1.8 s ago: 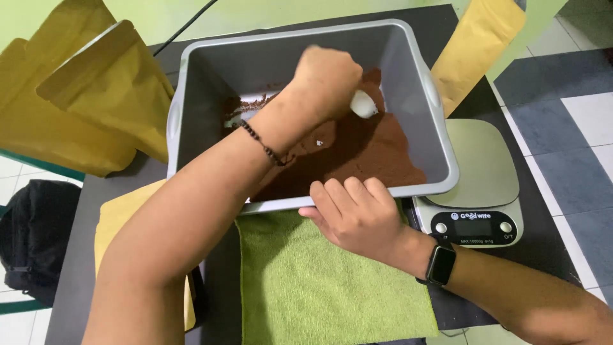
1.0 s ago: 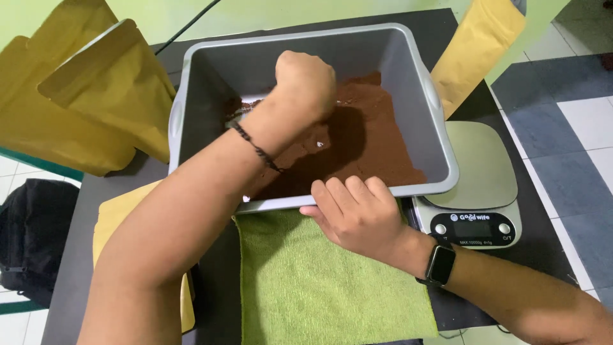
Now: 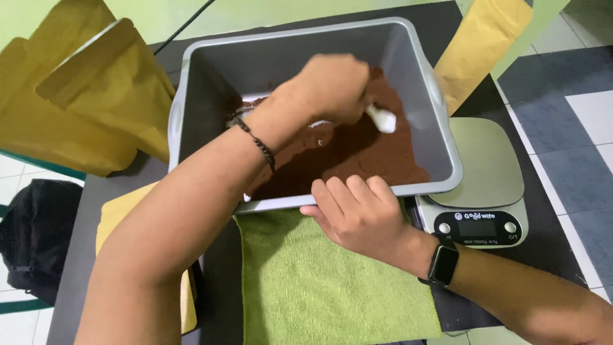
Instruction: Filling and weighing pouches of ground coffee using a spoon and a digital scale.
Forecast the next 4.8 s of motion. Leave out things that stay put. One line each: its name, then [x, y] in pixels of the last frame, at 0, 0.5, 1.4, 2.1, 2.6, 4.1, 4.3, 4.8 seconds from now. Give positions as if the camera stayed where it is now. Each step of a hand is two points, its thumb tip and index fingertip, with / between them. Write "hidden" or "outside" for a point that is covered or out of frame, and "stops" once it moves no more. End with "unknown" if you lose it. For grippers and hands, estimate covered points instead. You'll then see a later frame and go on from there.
white plastic spoon: [379, 117] [356, 102] [368, 92] [372, 109] [369, 95] [371, 92] [369, 72] [359, 95]
left hand: [363, 97]/[346, 101] [342, 93]/[339, 95] [343, 95]/[338, 106] [360, 101]/[344, 107] [349, 98]/[342, 103] [348, 90]/[344, 98] [343, 81]/[342, 90] [324, 80]/[325, 92]

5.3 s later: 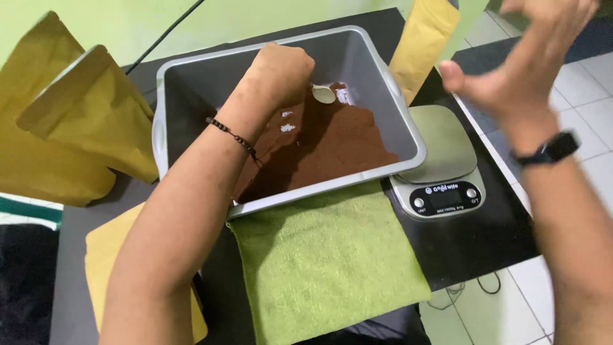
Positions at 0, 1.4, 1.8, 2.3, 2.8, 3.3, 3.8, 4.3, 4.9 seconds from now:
white plastic spoon: [321, 93] [320, 96] [318, 95] [316, 90] [332, 97] [333, 101] [335, 84] [334, 76] [341, 110]
open yellow kraft pouch: [421, 48] [420, 42] [398, 38] [403, 34] [424, 36] [448, 44] [433, 43] [438, 44] [435, 35]
left hand: [289, 79]/[288, 92] [289, 85]/[284, 95] [284, 83]/[284, 96] [286, 75]/[291, 88] [303, 92]/[326, 95] [306, 95]/[307, 101] [312, 95]/[310, 100] [303, 80]/[307, 96] [307, 102]/[303, 109]
right hand: [447, 70]/[511, 17] [405, 79]/[405, 40] [389, 67]/[390, 25] [387, 54]/[387, 40] [402, 63]/[409, 51] [432, 47]/[436, 41] [420, 55]/[429, 37] [419, 55]/[423, 56] [444, 57]/outside

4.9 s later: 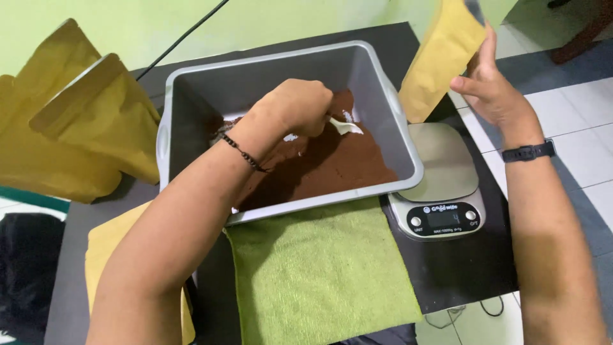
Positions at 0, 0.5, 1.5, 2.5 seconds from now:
white plastic spoon: [343, 126] [341, 126] [337, 125] [319, 89]
open yellow kraft pouch: [441, 58] [418, 47] [377, 117] [416, 87]
left hand: [310, 116]/[305, 123] [310, 118]/[303, 125] [314, 117]/[314, 124] [296, 88]/[301, 87]
right hand: [449, 80]/[470, 19] [410, 67]/[416, 18] [386, 171]/[362, 76] [393, 118]/[417, 43]

